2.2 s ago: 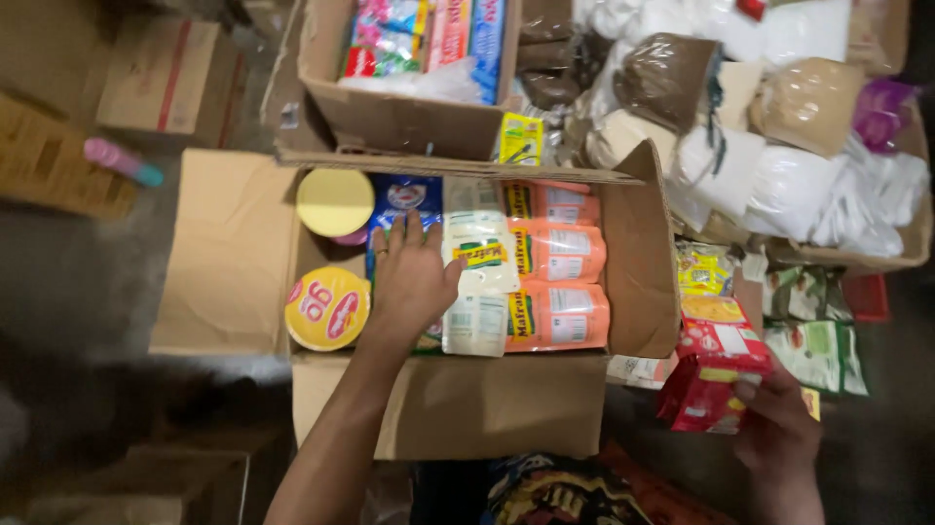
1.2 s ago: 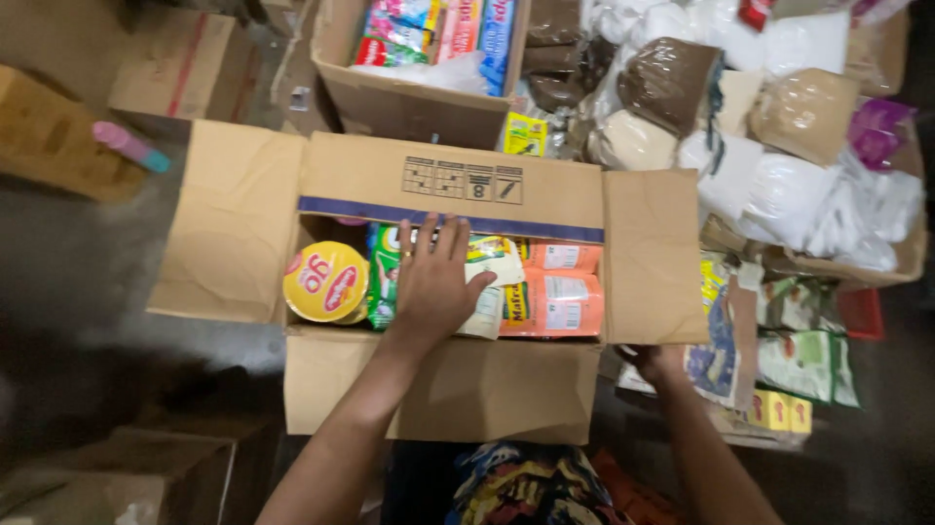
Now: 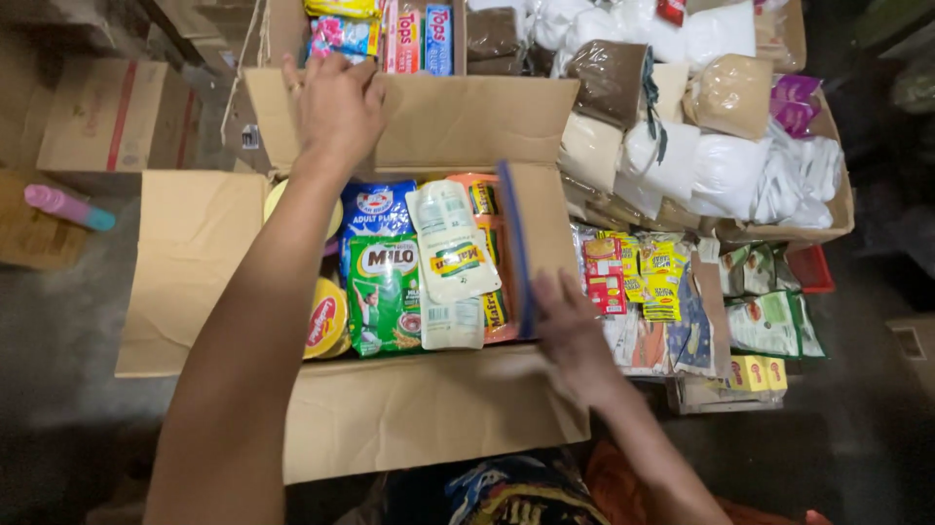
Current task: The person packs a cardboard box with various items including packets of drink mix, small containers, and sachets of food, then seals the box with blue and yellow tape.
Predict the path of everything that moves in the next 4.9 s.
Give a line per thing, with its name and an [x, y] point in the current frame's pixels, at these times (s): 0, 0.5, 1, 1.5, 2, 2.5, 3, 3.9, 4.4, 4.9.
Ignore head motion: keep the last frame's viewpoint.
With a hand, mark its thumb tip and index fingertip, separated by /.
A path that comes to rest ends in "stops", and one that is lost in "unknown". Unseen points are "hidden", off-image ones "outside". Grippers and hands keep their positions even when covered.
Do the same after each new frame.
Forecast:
cardboard box with blue tape: [402, 277] [420, 277] [414, 272] [437, 266] [439, 265] [432, 272] [430, 274] [433, 272] [432, 268] [433, 256]
left hand: [379, 88]/[376, 75] [271, 178]/[240, 146] [158, 257]/[115, 218] [269, 260]/[243, 206] [325, 275]/[307, 221] [353, 263]/[340, 228] [369, 271]/[353, 239] [354, 261]/[344, 216] [369, 270]/[348, 220] [369, 301]/[340, 229]
right hand: [543, 327]/[539, 283] [512, 337]/[522, 289] [512, 245]/[548, 170] [535, 111]/[585, 73] [520, 101]/[566, 48] [536, 149]/[577, 122] [525, 259]/[553, 211] [593, 335]/[622, 280] [584, 356]/[575, 332] [563, 305]/[588, 286]

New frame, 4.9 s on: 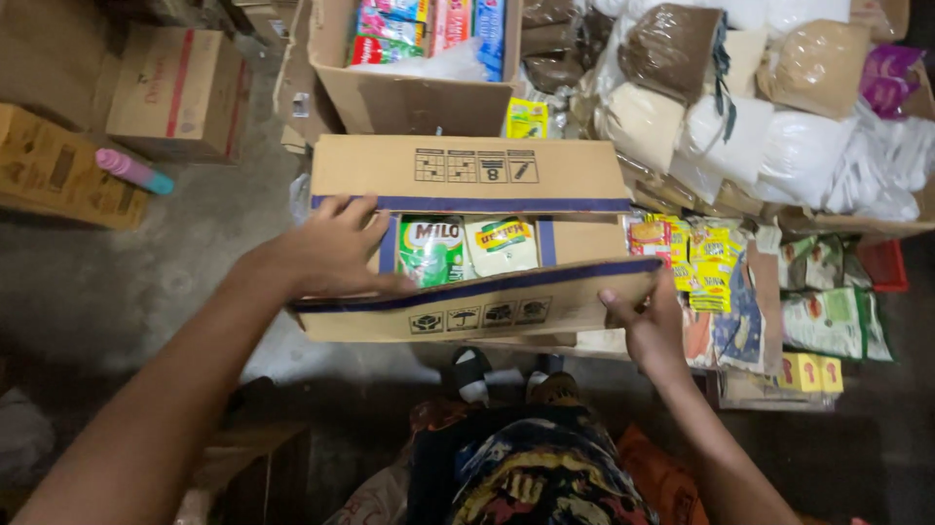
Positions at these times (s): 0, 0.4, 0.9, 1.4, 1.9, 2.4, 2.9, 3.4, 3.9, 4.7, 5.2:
cardboard box with blue tape: [470, 241] [466, 239] [464, 257] [473, 240] [468, 236] [467, 240] [466, 241] [450, 251] stops
blue-grey plastic twine: [722, 90] [722, 90] [722, 90] [722, 90] [722, 90] [722, 90] [722, 90] [722, 90] [723, 103] [476, 184] [431, 190]
left hand: [408, 288]/[378, 213] [394, 321]/[378, 214] [367, 349]/[380, 227] [361, 310]/[384, 234] [407, 267]/[394, 207] [408, 249]/[390, 214] [429, 230]/[412, 198] [443, 218]/[420, 191] [449, 208]/[432, 183] [451, 195]/[438, 195] [451, 209]/[441, 219]
right hand: [604, 293]/[631, 273] [600, 312]/[633, 269] [413, 392]/[398, 356] [391, 328]/[411, 317] [400, 270]/[425, 260] [422, 258]/[450, 196] [432, 246]/[450, 201] [581, 178]/[570, 160] [715, 79]/[723, 87] [499, 198]/[488, 197] [474, 219]/[473, 228]

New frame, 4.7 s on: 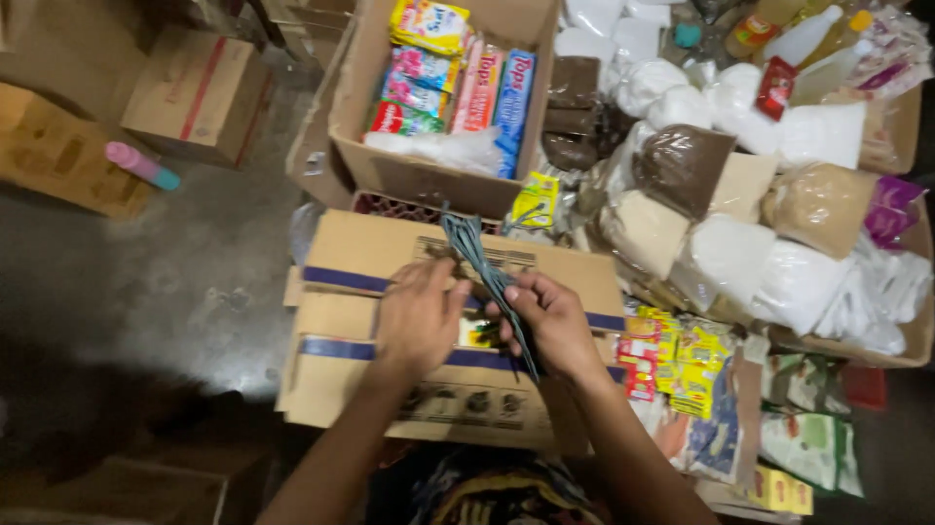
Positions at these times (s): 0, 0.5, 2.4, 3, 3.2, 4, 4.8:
blue-grey plastic twine: [492, 284] [454, 281] hidden [487, 315] [493, 303] [484, 271] [458, 277]
left hand: [465, 282]/[452, 276] [463, 296]/[450, 299] [480, 312]/[456, 282] [478, 318]/[467, 276] [469, 295]/[462, 285] [440, 285]/[435, 284] [434, 283]/[435, 274]
right hand: [511, 290]/[500, 285] [483, 306]/[479, 312] outside [488, 322]/[481, 305] [505, 327]/[500, 297] [540, 274]/[535, 272] [559, 303]/[539, 303]

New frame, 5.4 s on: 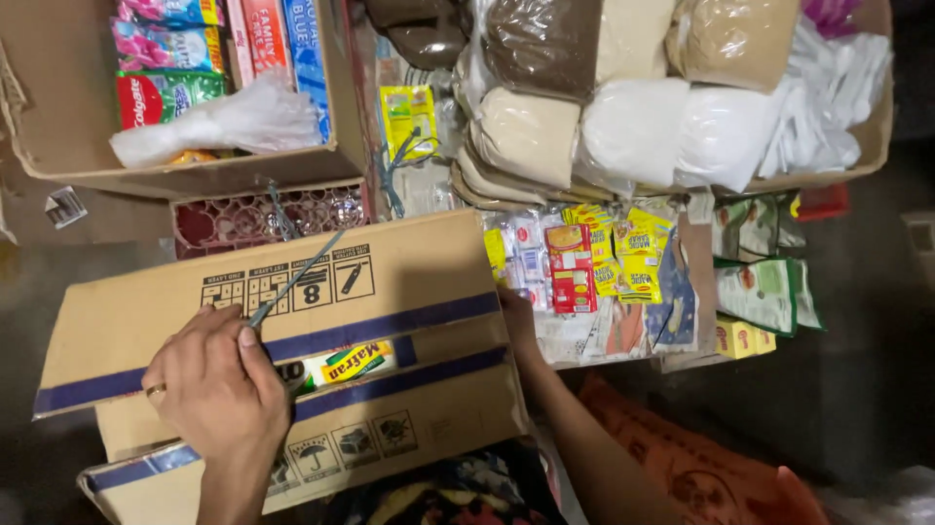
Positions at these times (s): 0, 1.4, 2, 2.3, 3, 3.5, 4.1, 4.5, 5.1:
cardboard box with blue tape: [292, 372] [270, 428] [284, 408] [289, 402] [287, 398] [280, 407] [301, 407] stops
blue-grey plastic twine: [304, 273] [320, 263] [323, 263] [324, 258] [315, 275] [326, 272] [299, 248] [258, 310] [260, 372]
left hand: [246, 335]/[247, 331] [255, 363]/[253, 364] [276, 354]/[269, 361] [279, 351]/[273, 358] [277, 358]/[261, 367] [277, 365]/[254, 368] [295, 346]/[235, 318] [243, 340]/[225, 329] [214, 346]/[219, 343]
right hand: [484, 298]/[477, 290] [525, 366]/[516, 359] [539, 395]/[538, 384] [550, 392]/[544, 390] [601, 320]/[596, 318] [547, 177]/[549, 188] [268, 141]/[297, 144] [239, 263]/[245, 280] [291, 397]/[314, 394]

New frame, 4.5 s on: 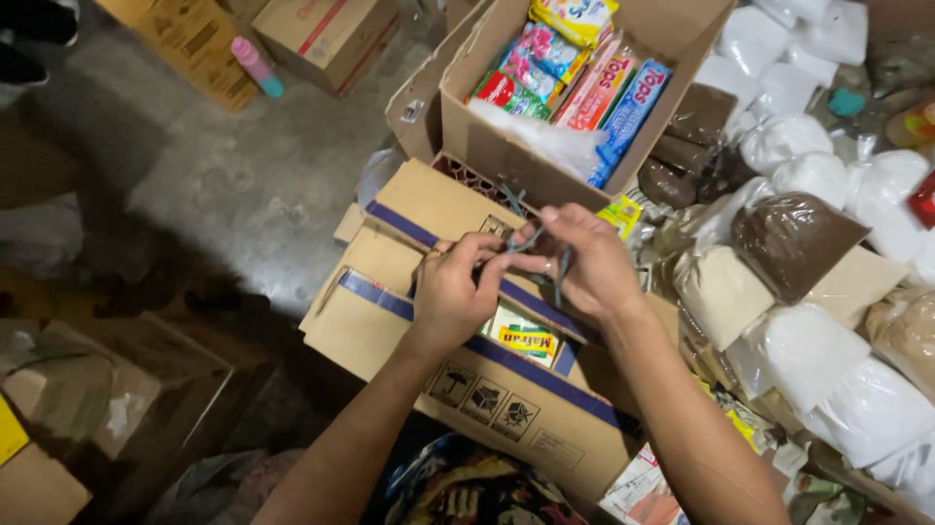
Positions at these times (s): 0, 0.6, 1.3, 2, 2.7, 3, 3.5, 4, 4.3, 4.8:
blue-grey plastic twine: [529, 245] [507, 282] [502, 247] [500, 256] [498, 235] [505, 235] [663, 279] [602, 295] [594, 295] [570, 289]
left hand: [500, 254]/[494, 239] [483, 243]/[482, 244] [493, 250]/[490, 251] [486, 242]/[482, 241] [465, 234]/[469, 231] [503, 269]/[492, 240] [503, 273]/[508, 266] [509, 279]/[509, 272] [519, 292]/[523, 279] [507, 285]/[515, 274]
right hand: [552, 210]/[545, 222] [528, 313]/[546, 323] [507, 265]/[517, 260] [514, 263]/[515, 252] [520, 259]/[531, 245] [520, 256]/[516, 255] outside unknown

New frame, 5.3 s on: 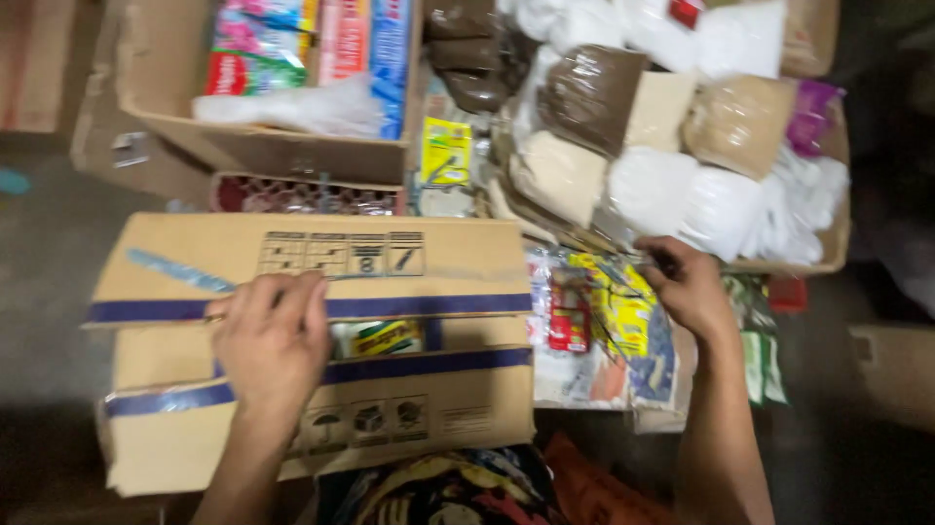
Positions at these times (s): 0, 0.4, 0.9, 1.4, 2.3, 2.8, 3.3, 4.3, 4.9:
blue-grey plastic twine: [197, 277] [399, 265] [413, 272] [426, 290] [373, 293] [408, 242] [408, 242] [367, 242] [335, 263]
left hand: [321, 287]/[318, 282] [309, 285]/[311, 277] [321, 293]/[318, 282] [334, 306]/[319, 318] [334, 309]/[320, 310] [320, 282]/[308, 288] [323, 287]/[312, 285] [311, 285]/[306, 268] [298, 287]/[299, 277]
right hand: [638, 272]/[637, 251] [631, 350]/[617, 326] [644, 325]/[650, 323] [540, 210]/[535, 185] [408, 324]/[405, 295] [630, 348]/[632, 351] [533, 241]/[538, 211] [482, 229]/[470, 225] [501, 269]/[496, 265]

